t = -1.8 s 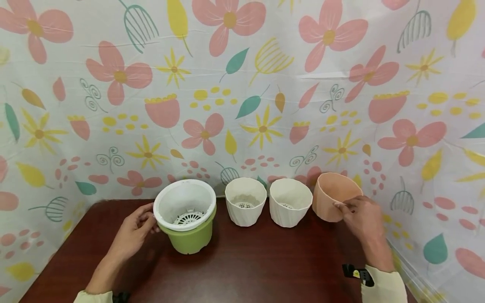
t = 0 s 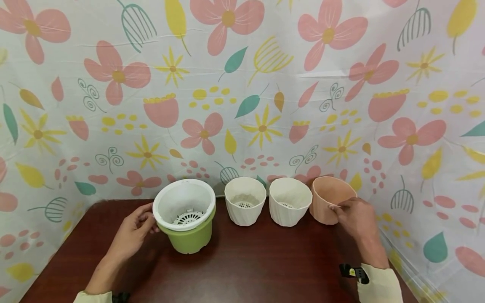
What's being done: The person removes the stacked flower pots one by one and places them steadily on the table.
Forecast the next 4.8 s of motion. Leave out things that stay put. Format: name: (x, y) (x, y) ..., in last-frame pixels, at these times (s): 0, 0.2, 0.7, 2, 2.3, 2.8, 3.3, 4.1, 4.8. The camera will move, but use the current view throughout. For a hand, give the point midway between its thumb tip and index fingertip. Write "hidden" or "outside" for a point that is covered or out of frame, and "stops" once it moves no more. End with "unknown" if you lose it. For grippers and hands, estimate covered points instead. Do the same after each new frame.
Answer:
right hand: (342, 208) (341, 208) (341, 210) (344, 202) (342, 199) (337, 195) (330, 190) (317, 188) (301, 186)

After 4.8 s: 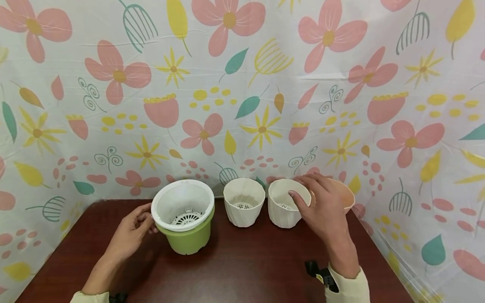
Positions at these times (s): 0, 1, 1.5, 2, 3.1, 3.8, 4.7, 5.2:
right hand: (301, 187) (281, 186) (273, 186) (263, 187) (240, 193) (227, 197) (211, 208) (209, 210)

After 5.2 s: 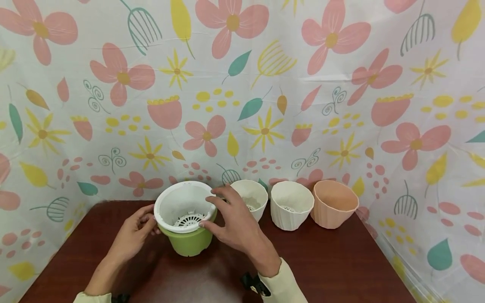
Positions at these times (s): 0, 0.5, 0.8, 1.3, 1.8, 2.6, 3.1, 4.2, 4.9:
right hand: (211, 211) (208, 216) (208, 216) (205, 218) (204, 219) (203, 223) (204, 229) (204, 226) (203, 223)

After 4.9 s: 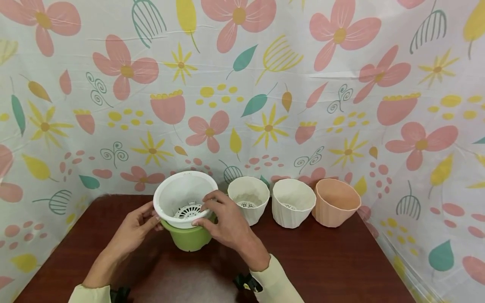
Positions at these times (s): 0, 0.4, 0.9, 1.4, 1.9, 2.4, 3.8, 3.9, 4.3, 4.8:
white round pot with slotted base: (186, 201) (186, 200) (185, 198) (185, 196) (185, 194) (186, 193) (193, 188) (193, 188) (194, 189) (198, 192)
right hand: (205, 220) (206, 219) (206, 217) (205, 216) (206, 215) (207, 214) (215, 215) (215, 216) (219, 219) (224, 225)

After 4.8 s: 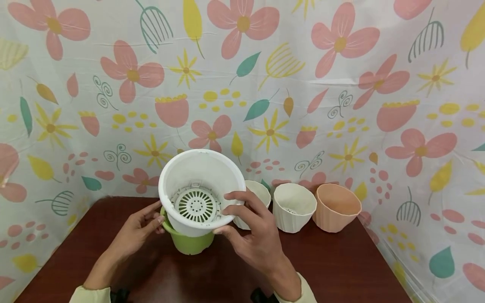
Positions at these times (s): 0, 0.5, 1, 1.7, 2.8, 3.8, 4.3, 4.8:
white round pot with slotted base: (202, 193) (208, 195) (212, 199) (221, 206) (238, 225) (248, 235) (247, 240) (245, 244)
right hand: (226, 226) (233, 229) (238, 234) (247, 241) (264, 257) (272, 267) (269, 271) (267, 275)

